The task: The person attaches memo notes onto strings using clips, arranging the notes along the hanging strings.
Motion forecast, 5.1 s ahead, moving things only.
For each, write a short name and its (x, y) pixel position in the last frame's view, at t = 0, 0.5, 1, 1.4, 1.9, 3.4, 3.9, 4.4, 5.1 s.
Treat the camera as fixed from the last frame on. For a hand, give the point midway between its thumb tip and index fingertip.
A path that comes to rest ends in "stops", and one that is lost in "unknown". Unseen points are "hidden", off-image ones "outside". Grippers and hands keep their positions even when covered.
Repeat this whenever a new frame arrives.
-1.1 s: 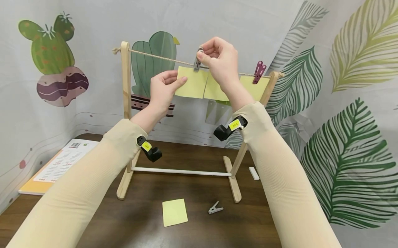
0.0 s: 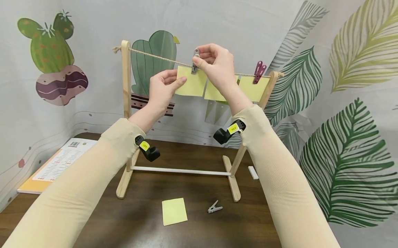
left hand: (186, 74) (186, 77) (183, 84) (181, 85) (180, 89) (172, 140) (176, 164) (179, 187) (178, 203)
right hand: (195, 54) (195, 50) (197, 52) (199, 52) (207, 56) (216, 147) (213, 173) (215, 192) (216, 204)

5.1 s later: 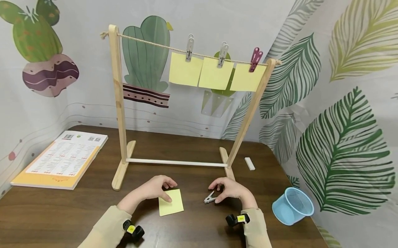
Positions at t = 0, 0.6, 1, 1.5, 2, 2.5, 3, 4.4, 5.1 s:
gray plastic clip: (210, 198) (210, 197) (210, 196) (210, 187) (211, 184) (209, 183) (210, 182) (207, 184) (202, 180)
right hand: (213, 196) (214, 198) (213, 197) (211, 186) (210, 180) (209, 180) (209, 180) (207, 181) (201, 178)

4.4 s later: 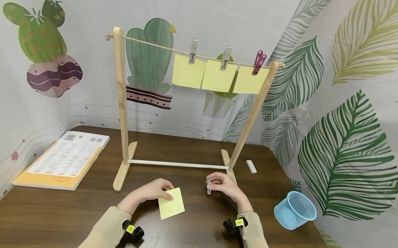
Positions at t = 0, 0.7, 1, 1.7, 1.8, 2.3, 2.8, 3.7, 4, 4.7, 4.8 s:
yellow memo note: (171, 203) (171, 198) (171, 193) (162, 173) (161, 170) (156, 149) (151, 119) (146, 68) (148, 64) (151, 65) (151, 64)
gray plastic clip: (208, 186) (203, 182) (200, 179) (189, 153) (187, 147) (175, 114) (167, 79) (161, 30) (156, 28) (153, 33) (153, 34)
left hand: (174, 197) (174, 193) (173, 189) (163, 171) (162, 168) (155, 147) (146, 116) (139, 63) (140, 59) stops
right hand: (208, 183) (203, 180) (199, 176) (189, 151) (187, 146) (176, 113) (168, 76) (160, 24) (155, 21) (152, 23) (152, 25)

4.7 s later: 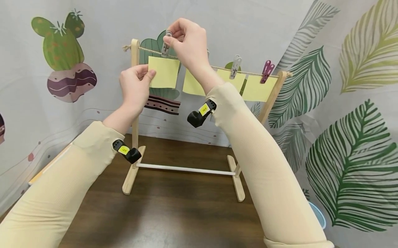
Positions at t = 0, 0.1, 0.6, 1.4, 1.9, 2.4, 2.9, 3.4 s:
gray plastic clip: (167, 43) (166, 44) (166, 51) stops
left hand: (156, 67) (155, 67) (155, 65) (155, 66) (154, 69) (152, 71) (146, 78) (145, 99)
right hand: (166, 34) (166, 36) (165, 42) (164, 43) (165, 41) (168, 38) (176, 42) (193, 80)

